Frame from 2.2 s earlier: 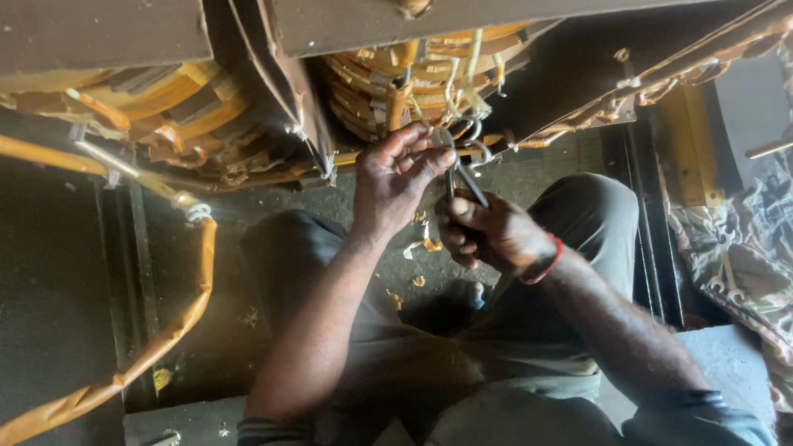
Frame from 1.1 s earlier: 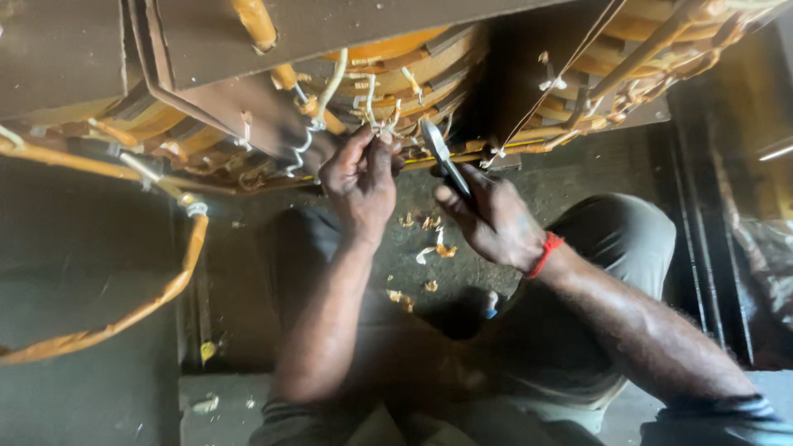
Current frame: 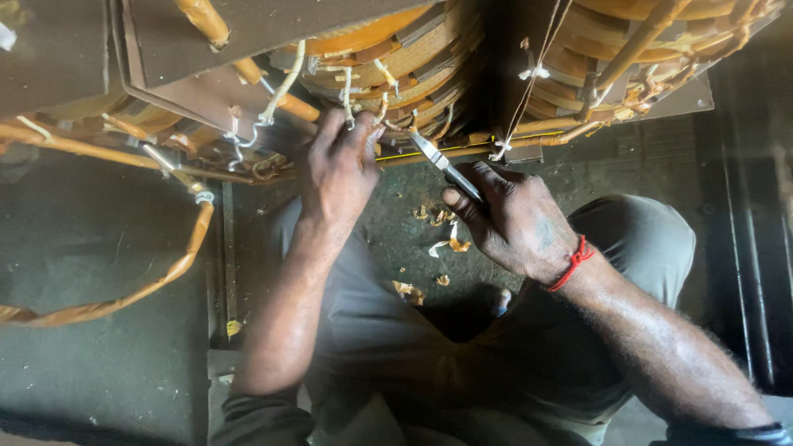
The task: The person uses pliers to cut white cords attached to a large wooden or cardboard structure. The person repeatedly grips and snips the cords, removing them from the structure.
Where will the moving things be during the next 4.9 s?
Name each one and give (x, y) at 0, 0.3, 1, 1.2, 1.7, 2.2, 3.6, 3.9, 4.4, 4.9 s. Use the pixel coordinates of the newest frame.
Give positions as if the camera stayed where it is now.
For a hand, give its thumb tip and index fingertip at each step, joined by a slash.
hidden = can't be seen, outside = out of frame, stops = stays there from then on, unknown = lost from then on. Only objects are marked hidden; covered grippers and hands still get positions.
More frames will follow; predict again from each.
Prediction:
metal cutting pliers: (445, 166) (439, 168) (450, 143) (448, 143) (447, 148) (442, 158) (438, 172) (437, 174) (444, 177) (434, 180)
left hand: (375, 138)/(373, 115) (374, 136)/(366, 123) (378, 165)/(379, 173) (460, 275)/(462, 268) (391, 153)/(371, 128) (366, 158)/(353, 132) (392, 135)/(373, 147) (385, 126)/(369, 115) (372, 130)/(357, 110) (377, 134)/(368, 120)
right hand: (449, 196)/(461, 182) (445, 200)/(456, 184) (459, 172)/(467, 164) (454, 176)/(466, 174) (456, 186)/(463, 172) (451, 192)/(460, 168) (455, 206)/(471, 188) (459, 206)/(473, 187) (461, 208)/(474, 191) (458, 213)/(472, 191)

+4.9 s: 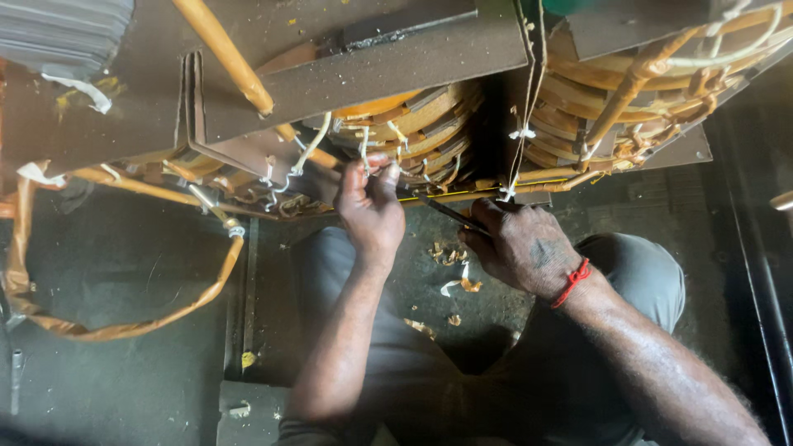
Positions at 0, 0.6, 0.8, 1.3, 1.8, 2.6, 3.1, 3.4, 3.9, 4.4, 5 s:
metal cutting pliers: (444, 208) (453, 211) (450, 211) (455, 206) (448, 210) (450, 218) (458, 216) (453, 221) (462, 224) (450, 210) (430, 230)
left hand: (394, 169)/(387, 158) (399, 174)/(395, 162) (397, 174)/(394, 165) (404, 184)/(401, 176) (387, 178)/(402, 174) (379, 175)/(382, 168) (374, 172)/(391, 168) (386, 167)/(398, 167) (405, 181)/(413, 185) (386, 201)/(383, 190) (402, 192)/(395, 174)
right hand: (465, 237)/(477, 218) (470, 238)/(480, 222) (469, 238)/(480, 221) (470, 232)/(480, 213) (470, 237)/(484, 222) (468, 240)/(478, 221) (465, 237)/(471, 213) (463, 239)/(469, 217) (464, 241)/(471, 219) (457, 233)/(468, 209) (453, 250)/(449, 265)

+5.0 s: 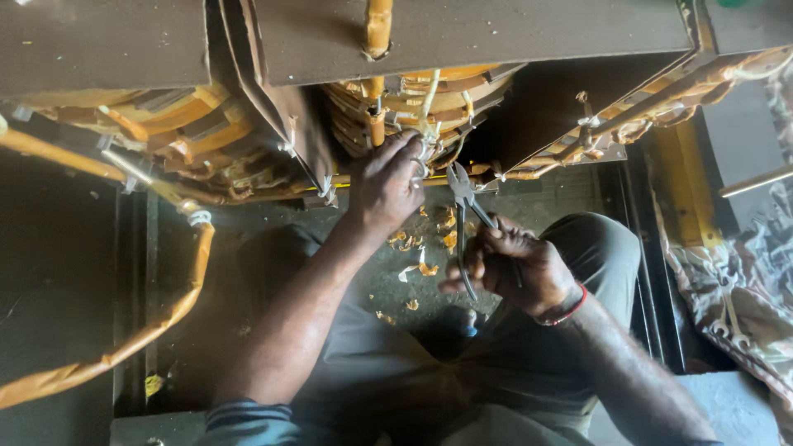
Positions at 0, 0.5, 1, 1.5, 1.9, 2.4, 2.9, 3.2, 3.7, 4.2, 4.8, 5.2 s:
metal cutting pliers: (466, 204) (442, 196) (446, 194) (441, 201) (455, 197) (441, 190) (438, 195) (437, 197) (469, 171) (430, 201) (449, 201) (451, 193)
left hand: (419, 160)/(421, 137) (424, 163)/(426, 146) (426, 172)/(427, 148) (422, 198)/(418, 149) (422, 190)/(427, 148) (439, 191)/(435, 145) (443, 192)/(437, 149) (443, 194)/(437, 150) (439, 187)/(434, 157) (437, 204)/(435, 151) (433, 201)/(426, 152) (434, 197)/(427, 150)
right hand: (495, 228)/(487, 244) (478, 220)/(467, 246) (472, 212)/(465, 240) (457, 224)/(435, 231) (461, 237)/(473, 236) (468, 218)/(457, 242) (467, 205)/(460, 239) (465, 216)/(455, 247) (511, 218)/(524, 203) (459, 226)/(460, 259) (495, 207)/(503, 242) (499, 194)/(511, 229)

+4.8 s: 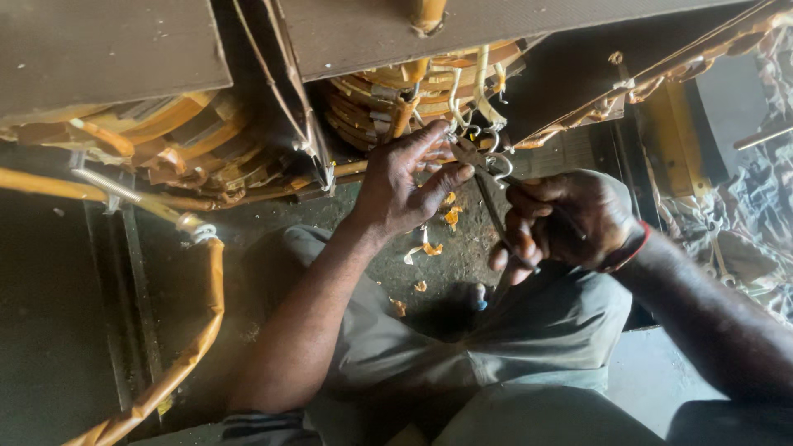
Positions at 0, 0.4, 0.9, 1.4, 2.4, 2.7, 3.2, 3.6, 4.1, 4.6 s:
metal cutting pliers: (484, 173) (486, 164) (488, 166) (491, 162) (487, 162) (496, 172) (501, 159) (537, 172) (547, 215) (578, 225)
left hand: (465, 175)/(447, 120) (467, 170)/(450, 118) (469, 170)/(451, 116) (466, 166)/(454, 119) (471, 166)/(463, 119) (479, 179)/(454, 117) (436, 139)/(433, 138) (431, 170)/(391, 132) (459, 157)/(428, 117) (475, 191)/(457, 124)
right hand: (537, 175)/(550, 212) (540, 160)/(558, 197) (549, 162)/(556, 201) (550, 156)/(558, 195) (494, 205)/(501, 194) (549, 216)/(512, 238) (524, 203)/(504, 210) (547, 229)/(528, 241) (547, 278)/(542, 272) (593, 269)/(566, 266)

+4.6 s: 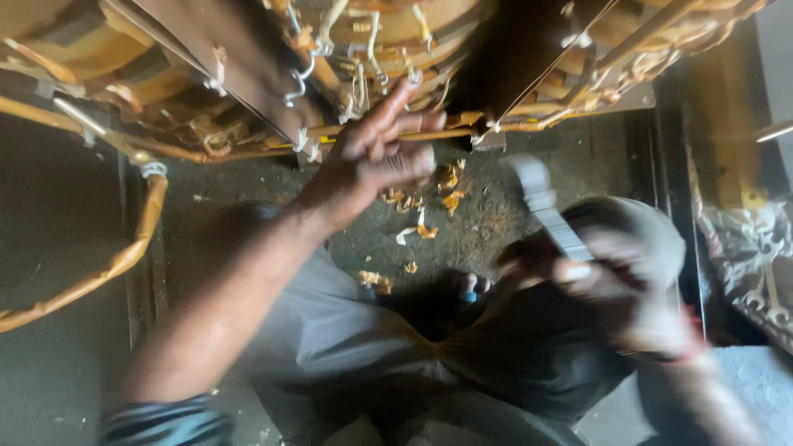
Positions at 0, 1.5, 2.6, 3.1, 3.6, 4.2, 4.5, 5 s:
metal cutting pliers: (545, 211) (418, 172) (409, 150) (410, 145) (407, 149) (406, 159) (383, 215) (435, 153)
left hand: (423, 157)/(423, 82) (386, 109)/(417, 100) (387, 104)/(418, 102) (390, 105)/(420, 95) (391, 112)/(414, 98) (376, 107)/(415, 107) (386, 120)/(413, 112) (393, 107)/(417, 104)
right hand: (555, 263)/(525, 257) (442, 219)/(411, 223) (434, 204)/(428, 212) (440, 197)/(424, 202) (427, 198)/(421, 204) (391, 217)/(390, 218) (404, 239)/(402, 213) (459, 207)/(451, 197)

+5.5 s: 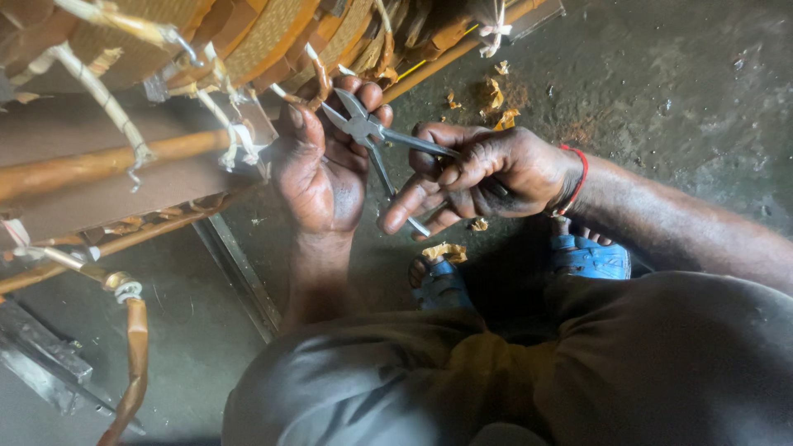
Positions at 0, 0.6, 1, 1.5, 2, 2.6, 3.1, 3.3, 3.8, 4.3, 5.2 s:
metal cutting pliers: (373, 135) (381, 129) (374, 138) (390, 115) (406, 134) (372, 86) (361, 87) (358, 88) (385, 98) (457, 119) (448, 147)
left hand: (293, 116)/(340, 88) (295, 112)/(323, 77) (305, 112)/(331, 88) (308, 125)/(330, 98) (322, 117)/(321, 89) (305, 111)/(301, 75) (308, 116)/(307, 90) (306, 113)/(304, 83) (313, 113)/(313, 107) (323, 112)/(327, 105) (305, 133)/(319, 126)
right hand: (447, 175)/(437, 174) (434, 161)/(419, 158) (396, 192)/(404, 199) (451, 166)/(452, 116) (460, 184)/(470, 141) (425, 132)/(423, 97) (403, 148)/(411, 118) (415, 142)/(406, 104) (437, 117)/(414, 51) (447, 175)/(447, 159) (450, 193)/(448, 173)

